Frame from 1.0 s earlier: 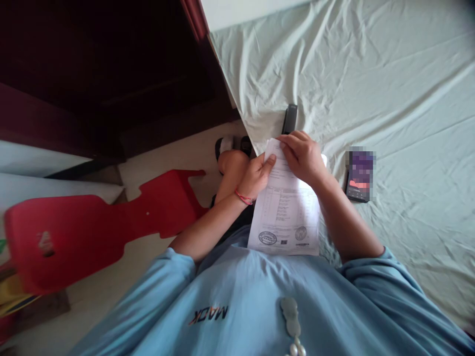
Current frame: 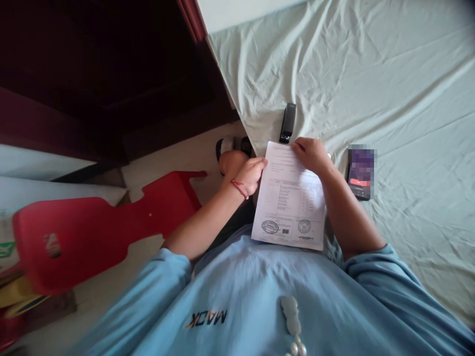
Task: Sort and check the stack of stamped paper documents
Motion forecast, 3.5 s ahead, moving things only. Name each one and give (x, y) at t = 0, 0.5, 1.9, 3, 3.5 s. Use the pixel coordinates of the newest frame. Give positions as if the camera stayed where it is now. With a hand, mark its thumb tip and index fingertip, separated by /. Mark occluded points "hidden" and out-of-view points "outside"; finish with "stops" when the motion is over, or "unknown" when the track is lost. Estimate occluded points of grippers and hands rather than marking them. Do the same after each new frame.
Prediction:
stack of stamped paper documents: (291, 195) (296, 185) (295, 186) (282, 189) (282, 189)
left hand: (276, 158)/(268, 164) (276, 157)/(271, 160) (281, 158)/(273, 163) (262, 171)/(257, 171) (270, 196)/(270, 193)
right hand: (293, 145)/(293, 153) (295, 134)/(297, 143) (295, 145)/(278, 132) (308, 181)/(297, 177) (311, 180)/(307, 170)

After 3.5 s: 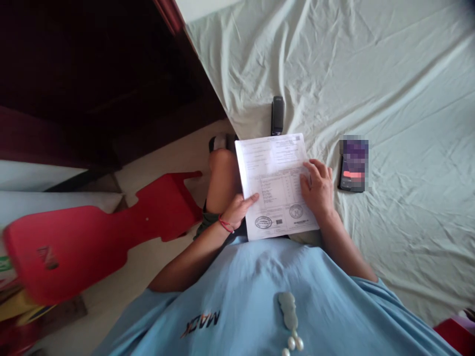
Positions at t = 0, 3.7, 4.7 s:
stack of stamped paper documents: (275, 186) (289, 174) (284, 171)
left hand: (263, 194)/(264, 190) (255, 175)/(262, 173) (269, 179)/(269, 176)
right hand: (304, 175)/(300, 165) (319, 171)/(312, 172) (315, 171)/(317, 180)

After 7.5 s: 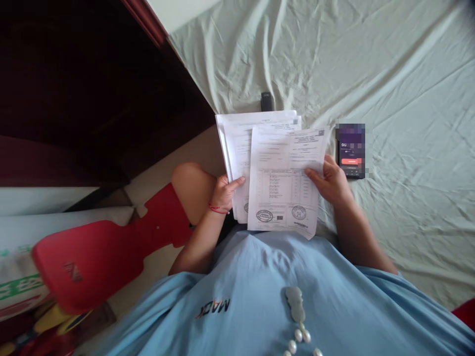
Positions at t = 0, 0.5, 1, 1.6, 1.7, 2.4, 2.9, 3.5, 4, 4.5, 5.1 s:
left hand: (248, 178)/(246, 172) (252, 186)/(247, 175) (236, 170)/(241, 174) (241, 174)/(241, 171) (238, 174)/(237, 170) (241, 177)/(238, 167) (240, 172)/(239, 167) (237, 170)/(240, 169) (246, 178)/(241, 169) (245, 180)/(241, 174) (244, 179)/(243, 175)
right hand: (306, 170)/(303, 167) (313, 163)/(310, 154) (314, 163)/(312, 164) (315, 163)/(316, 162) (319, 163)/(320, 161) (307, 164)/(311, 161) (308, 163)/(308, 160) (311, 162)/(308, 160) (315, 160)/(314, 160) (307, 166)/(310, 155) (300, 171)/(299, 166)

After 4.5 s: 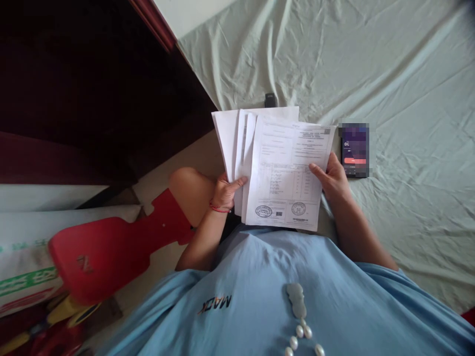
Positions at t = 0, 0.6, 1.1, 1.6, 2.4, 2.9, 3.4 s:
stack of stamped paper documents: (278, 169) (279, 172) (283, 166) (286, 174) (287, 175) stops
white printed text sheets: hidden hidden hidden hidden (157, 134) (198, 149) (230, 160)
left hand: (249, 178)/(245, 172) (248, 177)/(246, 173) (240, 168)/(244, 170) (253, 179)/(249, 174) (144, 156)/(153, 156) unknown
right hand: (310, 164)/(313, 154) (303, 170)/(302, 165) (310, 164)/(309, 163) (305, 167)/(304, 164) (307, 166)/(306, 163) (313, 164)/(311, 165) (312, 165)/(311, 167)

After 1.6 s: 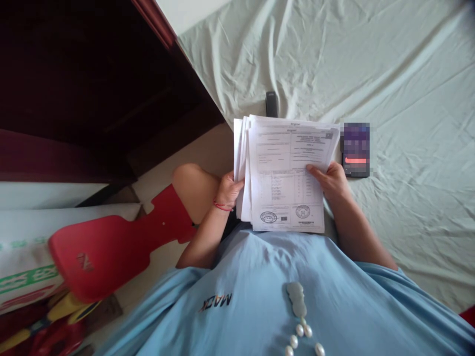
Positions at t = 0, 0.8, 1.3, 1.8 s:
white printed text sheets: hidden (157, 132) (198, 147) (230, 159)
left hand: (253, 178)/(249, 173) (143, 154)/(153, 155) unknown

